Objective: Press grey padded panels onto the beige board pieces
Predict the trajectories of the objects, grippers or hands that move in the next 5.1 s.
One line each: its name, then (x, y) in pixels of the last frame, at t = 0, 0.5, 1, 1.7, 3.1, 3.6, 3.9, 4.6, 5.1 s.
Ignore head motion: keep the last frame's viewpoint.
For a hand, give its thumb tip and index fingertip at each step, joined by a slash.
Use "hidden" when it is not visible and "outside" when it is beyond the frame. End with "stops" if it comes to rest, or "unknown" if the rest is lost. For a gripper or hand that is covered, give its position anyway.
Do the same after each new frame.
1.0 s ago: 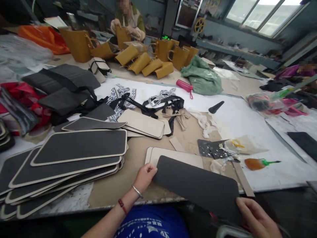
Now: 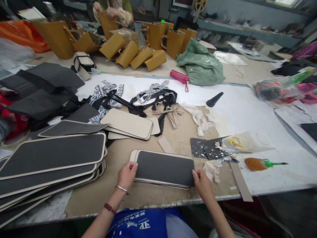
grey padded panel: (165, 169) (167, 169) (160, 168) (160, 170) (158, 168) (159, 170) (159, 169) stops
left hand: (137, 164)/(137, 169) (135, 166)/(136, 170) (132, 166)/(131, 171) (128, 167)/(127, 171) stops
right hand: (194, 171)/(197, 177) (192, 170)/(195, 175) (190, 170)/(192, 175) (187, 170)/(188, 176) stops

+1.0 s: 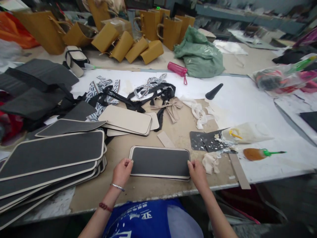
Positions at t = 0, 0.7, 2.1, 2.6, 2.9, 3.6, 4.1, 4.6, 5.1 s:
left hand: (132, 161)/(131, 166) (128, 162)/(127, 166) (129, 161)/(128, 166) (129, 161)/(129, 166) (129, 161)/(129, 165) (129, 162)/(128, 165) (129, 162)/(127, 166) (127, 162)/(127, 165) (183, 181)/(180, 164)

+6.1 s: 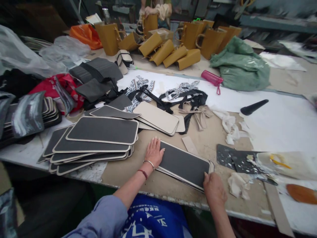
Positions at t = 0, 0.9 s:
left hand: (163, 150)/(160, 140) (158, 149)/(157, 151)

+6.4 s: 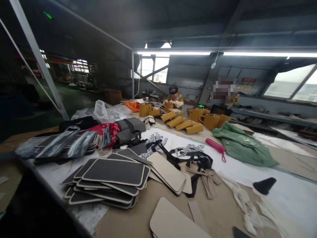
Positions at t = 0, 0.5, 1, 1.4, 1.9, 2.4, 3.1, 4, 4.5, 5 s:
grey padded panel: hidden hidden (184, 223) (195, 207) (176, 232) outside (185, 237) stops

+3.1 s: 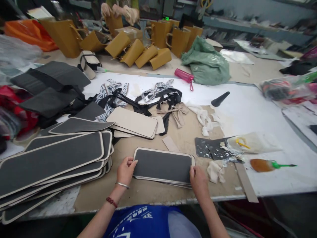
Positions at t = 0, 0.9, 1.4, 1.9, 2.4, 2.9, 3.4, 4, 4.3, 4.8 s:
right hand: (193, 167)/(191, 173) (190, 166)/(191, 171) (189, 167)/(191, 170) (189, 166)/(191, 171) (190, 167)/(190, 170) (189, 167)/(191, 170) (188, 167)/(190, 170) (167, 160)/(173, 153) (149, 163)/(154, 150) (173, 163)/(179, 151)

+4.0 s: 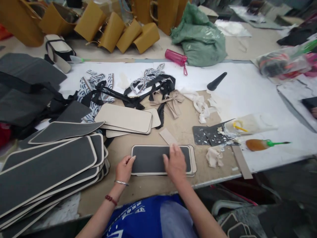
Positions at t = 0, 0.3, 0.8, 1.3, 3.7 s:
grey padded panel: (160, 160) (161, 160) (163, 160) (165, 161) (61, 166)
left hand: (135, 157)/(132, 164) (135, 157)/(134, 162) (135, 157)/(134, 162) (165, 161)/(160, 146) (143, 163)/(146, 163)
right hand: (166, 155)/(171, 146) (148, 160)/(152, 145) (172, 155)/(178, 143) (173, 156)/(177, 143) unknown

